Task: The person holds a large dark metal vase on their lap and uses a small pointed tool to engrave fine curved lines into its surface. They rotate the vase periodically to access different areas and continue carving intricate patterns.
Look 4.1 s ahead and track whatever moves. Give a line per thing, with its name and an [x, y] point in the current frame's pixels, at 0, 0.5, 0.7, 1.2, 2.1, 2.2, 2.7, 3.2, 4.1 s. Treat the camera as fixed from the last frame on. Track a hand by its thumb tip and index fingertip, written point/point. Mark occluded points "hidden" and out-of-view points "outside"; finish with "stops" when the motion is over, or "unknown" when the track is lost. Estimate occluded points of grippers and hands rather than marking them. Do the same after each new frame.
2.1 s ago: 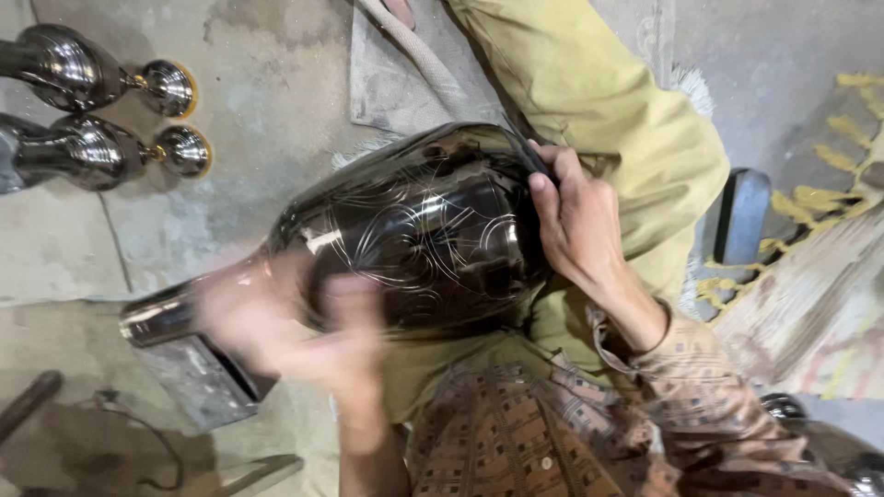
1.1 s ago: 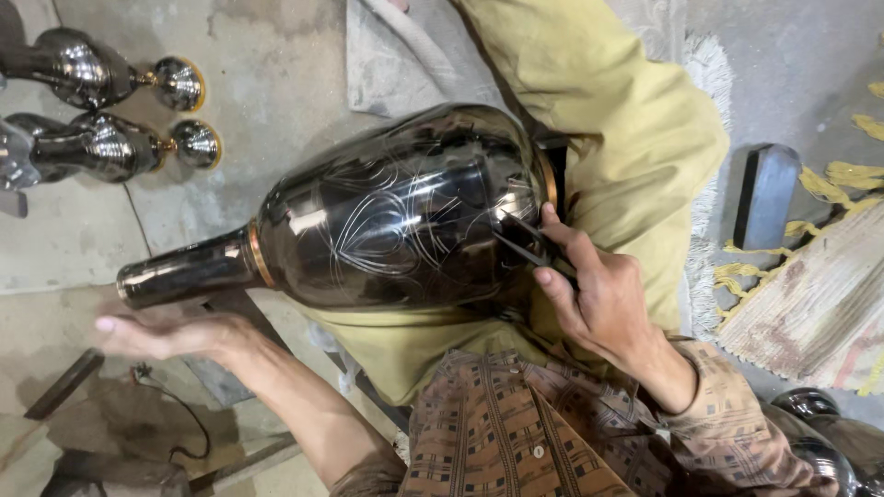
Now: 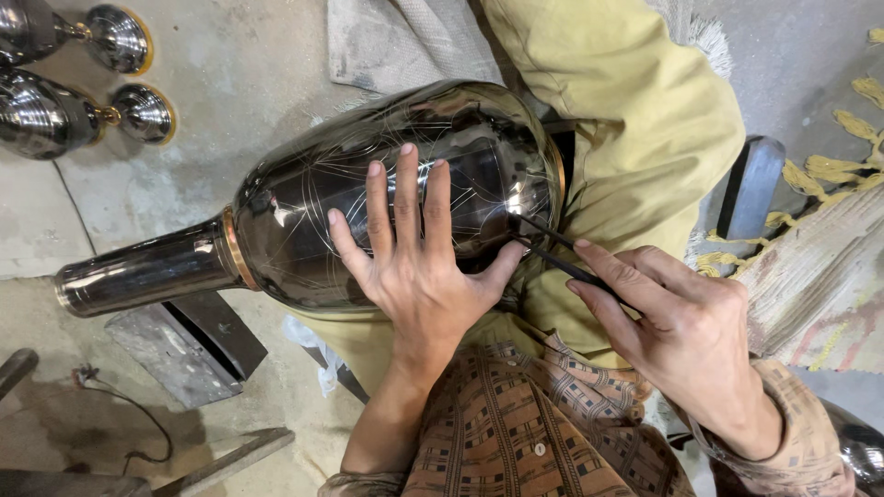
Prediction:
black two-pronged engraving compass: [572, 258] [569, 255] [570, 255] [570, 252] [568, 251] [567, 250] [566, 246] [563, 236] [558, 248]
right hand: [580, 288]/[586, 244] [579, 286]/[581, 240] [581, 286]/[581, 241] [583, 283]/[580, 235] [579, 284]/[579, 237] [579, 284]/[578, 237] [582, 282]/[575, 233] [578, 262]/[579, 224] [561, 273]/[569, 233]

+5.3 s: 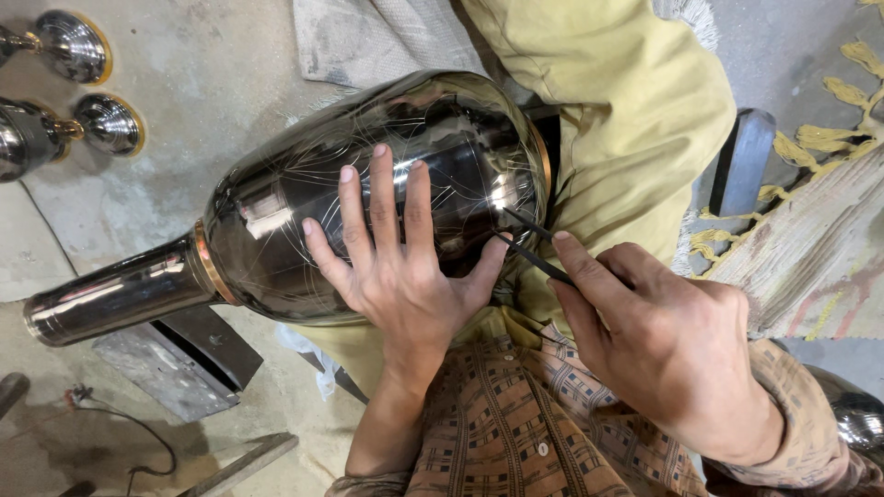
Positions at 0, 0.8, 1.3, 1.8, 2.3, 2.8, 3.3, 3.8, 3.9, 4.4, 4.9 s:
large dark engraved metal vase: [347, 208] [345, 210] [345, 211] [342, 212] [329, 217] [321, 216] [317, 217] [312, 218] [314, 218] [316, 217] [322, 218]
black two-pronged engraving compass: [552, 254] [546, 240] [548, 251] [543, 253] [508, 233] [502, 222] [497, 212] [513, 209] [516, 208] [534, 205] [548, 234]
left hand: [502, 227]/[418, 168] [498, 231]/[416, 168] [498, 226]/[416, 168] [498, 228]/[414, 167] [489, 224]/[415, 163] [485, 226]/[407, 154] [481, 218]/[405, 157] [473, 224]/[405, 158] [466, 219]/[406, 157] [481, 216]/[404, 157] [482, 218]/[406, 153]
right hand: [558, 287]/[560, 239] [557, 266]/[559, 224] [549, 280]/[558, 237] [546, 284]/[560, 240] [538, 245]/[517, 239] [504, 255]/[517, 228] [546, 231]/[515, 220] [497, 264]/[554, 233] [497, 257]/[558, 228] [582, 207]/[495, 188] [580, 272]/[522, 201]

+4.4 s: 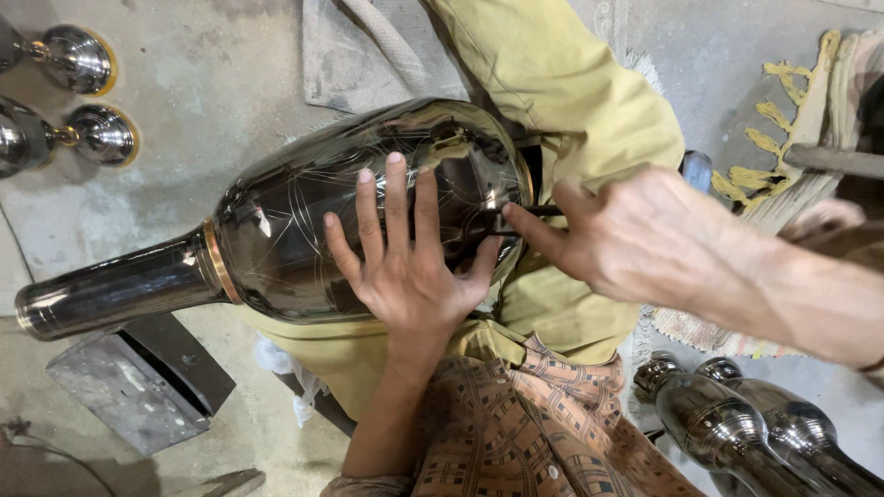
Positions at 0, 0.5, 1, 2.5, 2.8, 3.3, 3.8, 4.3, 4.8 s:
large dark engraved metal vase: [344, 222] [351, 223] [353, 224] [383, 247] [383, 225] [378, 219] [367, 219] stops
black two-pronged engraving compass: [539, 214] [551, 240] [545, 251] [552, 160] [547, 169] [571, 215] [583, 238] [578, 235] [552, 226]
left hand: [492, 225]/[425, 173] [493, 227]/[427, 169] [492, 229]/[426, 170] [163, 348]/[123, 307] [130, 333]/[115, 272] [214, 339]/[61, 351] [527, 218]/[439, 160] [522, 220]/[437, 163] [518, 217]/[434, 165]
right hand: [580, 215]/[505, 200] [580, 272]/[528, 212] [568, 283]/[534, 224] [572, 182]/[551, 170] [563, 187]/[553, 169] [565, 235]/[576, 197] [587, 266]/[592, 221] [586, 260]/[583, 221] [590, 244]/[564, 215]

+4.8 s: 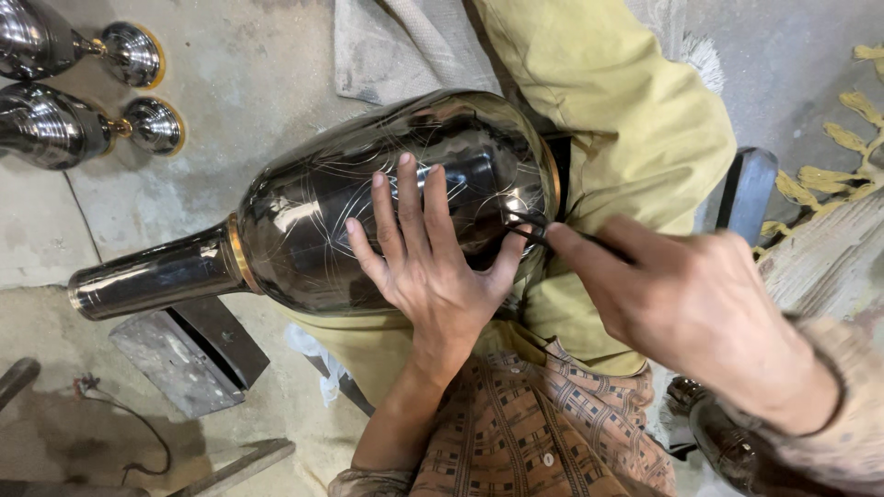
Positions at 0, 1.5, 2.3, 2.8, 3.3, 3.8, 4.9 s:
large dark engraved metal vase: [367, 214] [363, 216] [360, 220] [360, 217] [354, 221] [357, 220] [390, 239]
black two-pronged engraving compass: [552, 236] [514, 201] [505, 206] [552, 224] [545, 248] [541, 251] [571, 137]
left hand: [520, 223]/[432, 168] [501, 217]/[430, 176] [494, 217]/[430, 177] [500, 220]/[432, 174] [501, 220]/[433, 177] [499, 222]/[431, 178] [153, 291]/[144, 270]
right hand: [592, 258]/[565, 225] [523, 223]/[503, 195] [547, 232]/[559, 201] [581, 246]/[531, 198] [578, 277]/[542, 221] [565, 286]/[545, 232] [592, 158]/[570, 146]

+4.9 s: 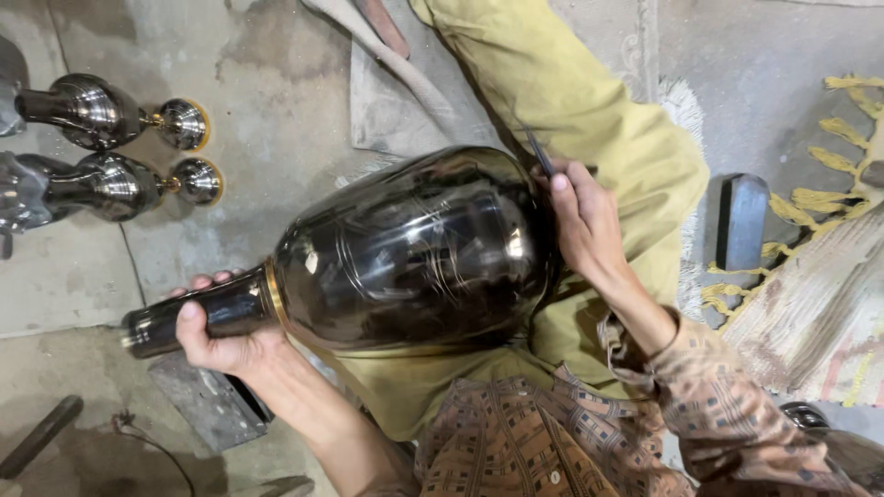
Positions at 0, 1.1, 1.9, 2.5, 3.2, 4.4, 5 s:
large dark engraved metal vase: [392, 257] [376, 233] [372, 224] stops
black two-pronged engraving compass: [543, 157] [565, 257] [551, 245] [546, 242] [545, 243] [535, 227] [541, 239]
left hand: [186, 304]/[181, 286] [491, 256]/[410, 198] [506, 234]/[425, 182] stops
right hand: [561, 173]/[545, 166] [560, 275]/[572, 229] [553, 267]/[555, 232] [551, 266]/[547, 230] [551, 268]/[548, 230] [545, 241]/[542, 212] [555, 264]/[555, 232]

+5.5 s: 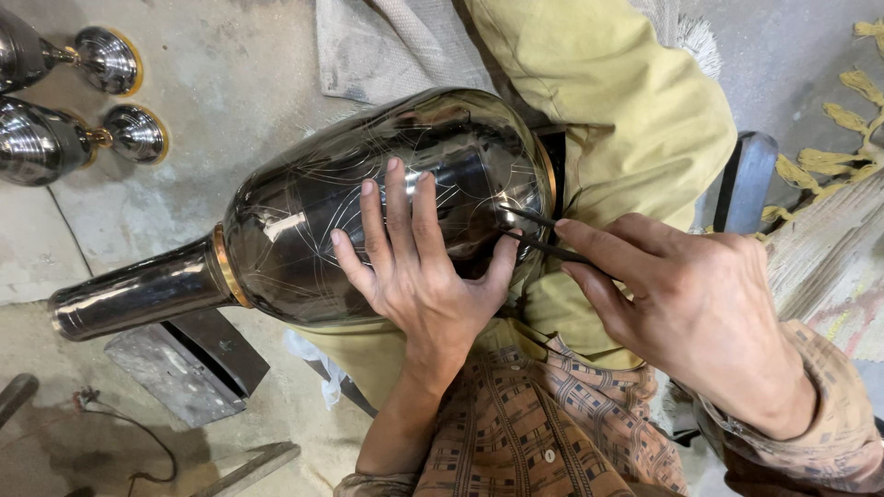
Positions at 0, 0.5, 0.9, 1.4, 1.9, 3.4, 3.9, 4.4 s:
right hand: [577, 269]/[576, 236] [572, 269]/[571, 233] [574, 270]/[575, 235] [571, 262]/[567, 226] [574, 267]/[574, 229] [575, 249]/[571, 217] [559, 254]/[566, 227] [549, 267]/[569, 249]

